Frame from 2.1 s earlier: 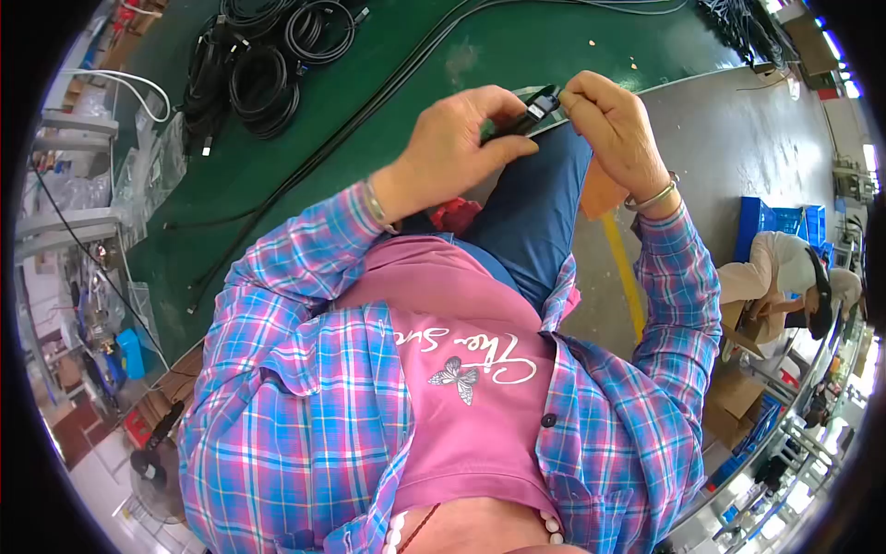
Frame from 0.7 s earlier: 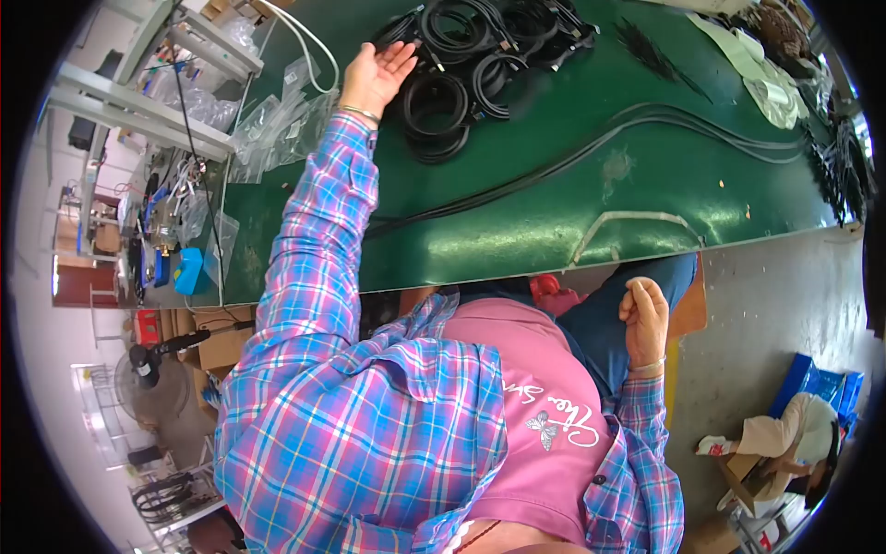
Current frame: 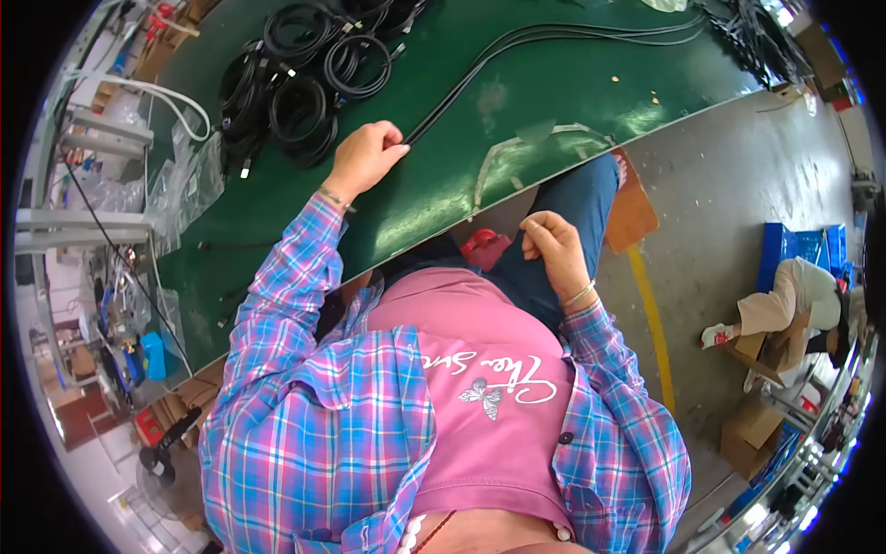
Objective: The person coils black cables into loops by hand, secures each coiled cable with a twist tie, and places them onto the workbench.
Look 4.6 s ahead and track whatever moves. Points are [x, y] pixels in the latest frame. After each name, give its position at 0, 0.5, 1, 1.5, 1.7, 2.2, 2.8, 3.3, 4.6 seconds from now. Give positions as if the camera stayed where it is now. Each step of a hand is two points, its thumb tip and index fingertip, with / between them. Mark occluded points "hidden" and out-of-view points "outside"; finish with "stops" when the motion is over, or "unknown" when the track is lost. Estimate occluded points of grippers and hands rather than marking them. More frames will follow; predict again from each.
black USB cable: [450, 100] [555, 66] [320, 160] [289, 211] [355, 238] [344, 183] [408, 228] [301, 214] [389, 145]
left hand: [404, 150]/[393, 144] [431, 134]/[427, 122] [288, 209]/[295, 218] [217, 183]/[242, 172] [377, 175]/[398, 196] [293, 191]/[313, 204] [391, 210]/[407, 232] [248, 194]/[269, 211] [387, 139]/[403, 137]
right hand: [531, 223]/[521, 228] [526, 170]/[530, 129] [564, 68]/[563, 57] [492, 190]/[488, 178] [434, 241]/[433, 224] [583, 84]/[584, 78] [518, 143]/[518, 133] [584, 60]/[586, 54] [533, 221]/[535, 219]

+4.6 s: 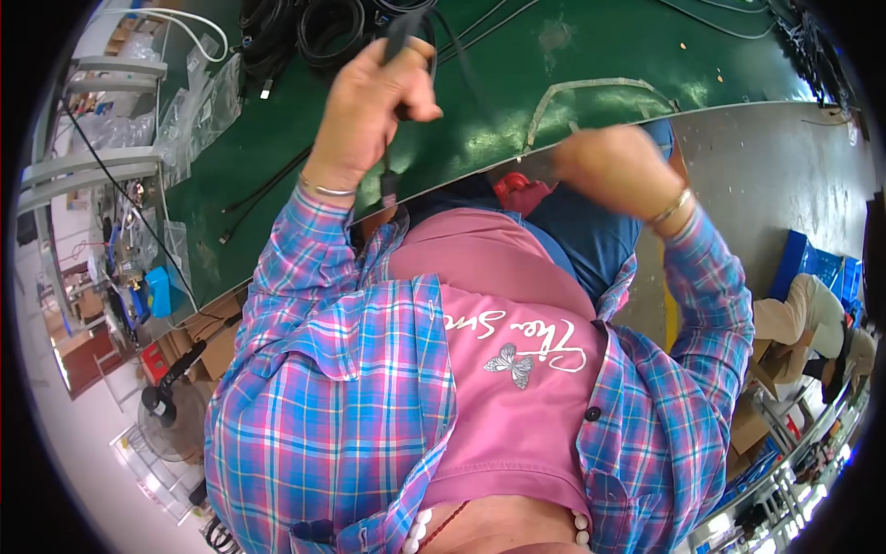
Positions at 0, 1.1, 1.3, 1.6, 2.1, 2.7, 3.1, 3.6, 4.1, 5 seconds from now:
black USB cable: [411, 48] [537, 158] [565, 131] [609, 125] [655, 124] [663, 105] [649, 98] [548, 28] outside outside
black twist tie: hidden hidden hidden hidden hidden hidden hidden hidden outside [623, 21]
left hand: [411, 53]/[432, 55] [540, 176]/[528, 174] [570, 161]/[560, 143] [605, 110]/[606, 139] [643, 80]/[626, 132] [663, 68]/[663, 112] [664, 66]/[669, 123] outside/[500, 22] outside outside
right hand: [572, 169]/[575, 166] [549, 159]/[544, 145] [588, 128]/[582, 92] [611, 102]/[607, 58] [660, 112]/[695, 15] [662, 74]/[670, 53] [656, 86]/[648, 46] outside outside [629, 7]/[625, 15]

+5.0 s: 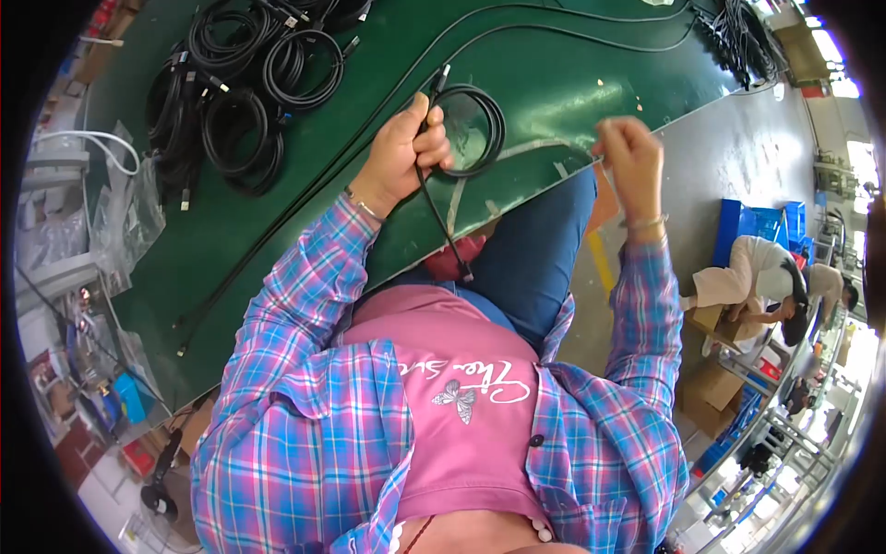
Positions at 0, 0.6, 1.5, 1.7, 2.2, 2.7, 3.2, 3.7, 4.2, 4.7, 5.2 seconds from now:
black USB cable: [462, 132] [697, 268] [669, 296] [667, 303] [664, 300] [663, 303] [661, 300] [656, 308] [653, 316] [647, 308] [675, 280]
black twist tie: [598, 141] [689, 272] [679, 299] [676, 296] [667, 298] [667, 293] [668, 287] [670, 292] [668, 302] [659, 291] [701, 270]
left hand: [417, 91]/[435, 120] [712, 274]/[686, 287] [676, 290]/[660, 287] [671, 299]/[657, 289] [663, 312]/[646, 295] [665, 310]/[653, 295] [665, 309]/[659, 289] [668, 308]/[659, 290] [663, 313]/[656, 295] [658, 306]/[654, 288] [681, 319]/[689, 281]
right hand: [606, 126]/[600, 132] [696, 277]/[684, 280] [677, 311]/[670, 315] [685, 306]/[677, 311] [675, 308]/[670, 309] [673, 303]/[677, 295] [671, 290]/[674, 286] [676, 293]/[675, 289] [677, 318]/[680, 311] [670, 294]/[672, 290] [708, 277]/[705, 279]

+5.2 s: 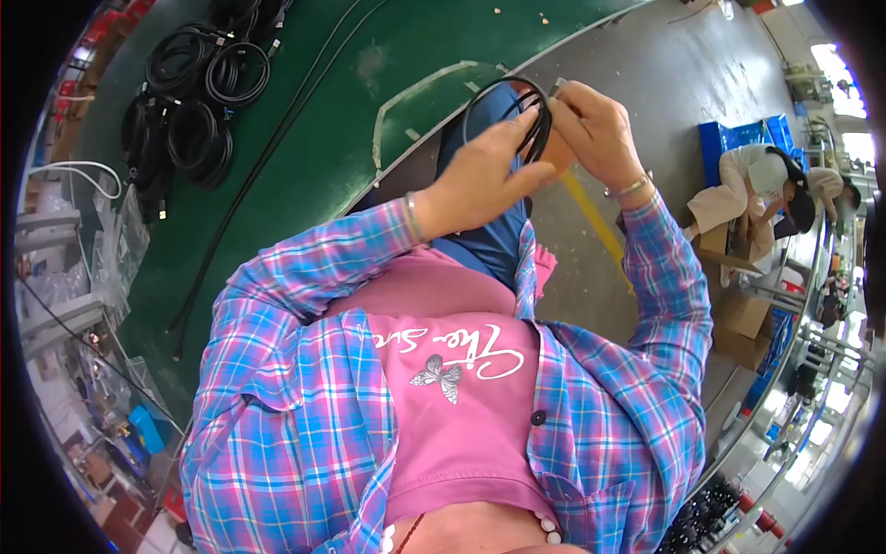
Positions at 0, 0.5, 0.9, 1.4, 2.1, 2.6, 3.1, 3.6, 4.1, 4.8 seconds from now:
black USB cable: [508, 122] [488, 120] [556, 106] [523, 170] [567, 107] [549, 144] [581, 121] [541, 140] [581, 98] [517, 176]
black twist tie: [545, 101] [529, 105] [601, 94] [562, 164] [598, 94] [585, 124] [596, 122] [573, 107] hidden hidden
left hand: [544, 169]/[536, 121] [513, 95]/[546, 44] [546, 131]/[545, 91] [550, 130]/[588, 81] [578, 176]/[591, 106] [555, 136]/[552, 104] [571, 164]/[590, 134] [511, 72]/[545, 75] [520, 194]/[522, 155] [524, 184]/[514, 183]
right hand: [555, 104]/[565, 113] [544, 118]/[549, 107] [613, 91]/[621, 113] [581, 163]/[582, 159] [610, 103]/[615, 107] [598, 127]/[596, 134] [596, 129]/[595, 159] [570, 158]/[548, 135] [617, 113]/[602, 117] [535, 164]/[539, 124]

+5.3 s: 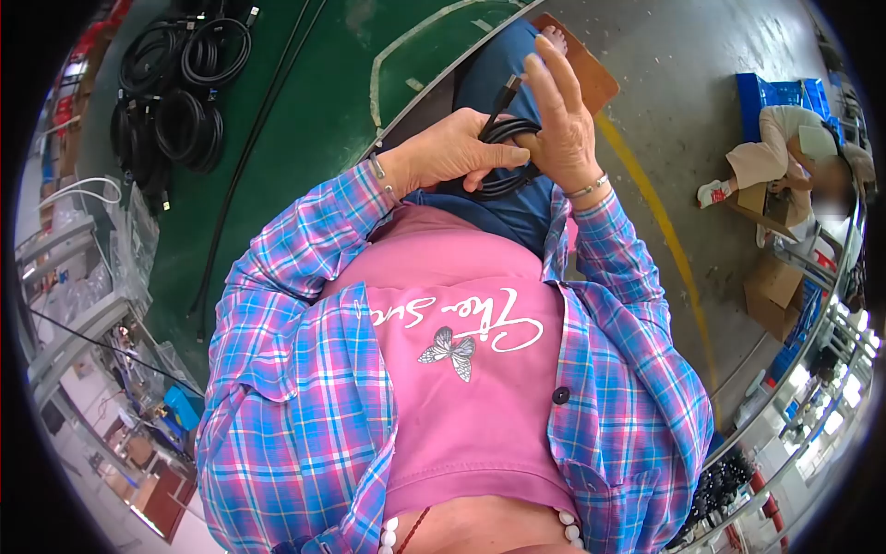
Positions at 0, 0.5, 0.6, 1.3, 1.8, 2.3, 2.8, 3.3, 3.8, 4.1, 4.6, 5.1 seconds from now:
black USB cable: [504, 152] [465, 106] [452, 99] [247, 17] [247, 30] [235, 26] [279, 22] [283, 7] [299, 3] [288, 12] [282, 12] hidden
black twist tie: hidden hidden hidden outside outside outside [288, 19] [285, 15] hidden hidden hidden hidden
left hand: [532, 159]/[508, 165] [466, 80]/[475, 106] [455, 78]/[462, 102] [250, 29]/[264, 34] [249, 38]/[259, 41] [236, 38]/[248, 43] [276, 39]/[287, 41] [283, 19]/[293, 15] [313, 22]/[309, 24] [305, 35]/[300, 37] [286, 29]/[288, 31] [285, 50]/[285, 49]
right hand: [511, 124]/[511, 64] [479, 92]/[471, 78] [466, 87]/[457, 71] outside outside outside [299, 22]/[303, 22] [298, 19]/[303, 19] [298, 22]/[307, 20] [283, 24]/[287, 24] [281, 35]/[281, 27] [279, 50]/[273, 47]

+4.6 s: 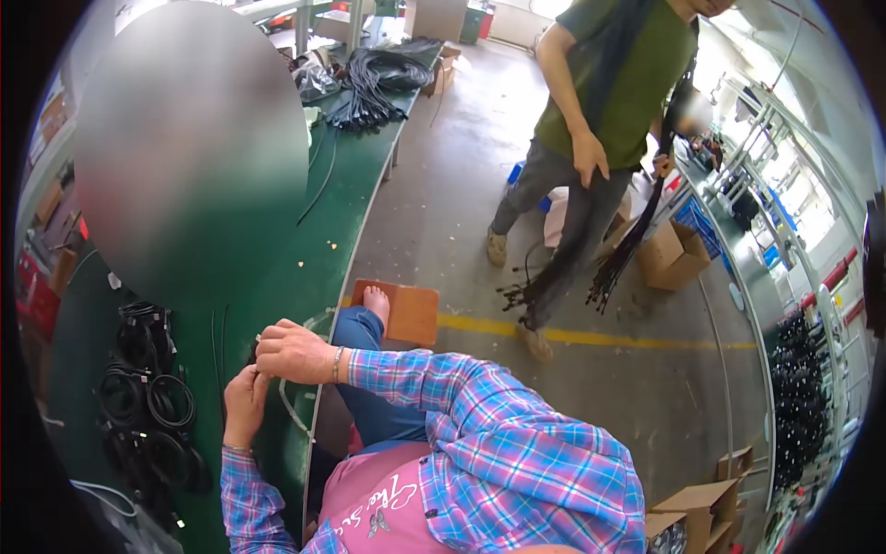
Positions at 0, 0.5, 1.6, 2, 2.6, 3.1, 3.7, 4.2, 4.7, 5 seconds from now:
black USB cable: [255, 353] hidden [305, 446] [324, 441] [332, 405] [330, 443] [303, 387] [301, 388] [257, 402] [115, 407]
black twist tie: hidden hidden [280, 451] [320, 443] [324, 408] [310, 433] [288, 372] [293, 364] [228, 374] hidden
left hand: [268, 371]/[266, 373] [275, 395]/[270, 395] [278, 410]/[280, 397] [347, 460]/[347, 452] [334, 434]/[326, 417] [306, 415]/[316, 409] [286, 367]/[287, 347] [285, 366]/[281, 357] [223, 392]/[233, 388] [94, 414]/[100, 407]
right hand: [271, 377]/[268, 368] [279, 393]/[273, 392] [300, 426]/[301, 421] [311, 417]/[320, 416] [340, 386]/[344, 380] [331, 405]/[336, 403] [300, 361]/[302, 366] [303, 353]/[320, 373] [300, 421]/[320, 434] [324, 417]/[335, 427]

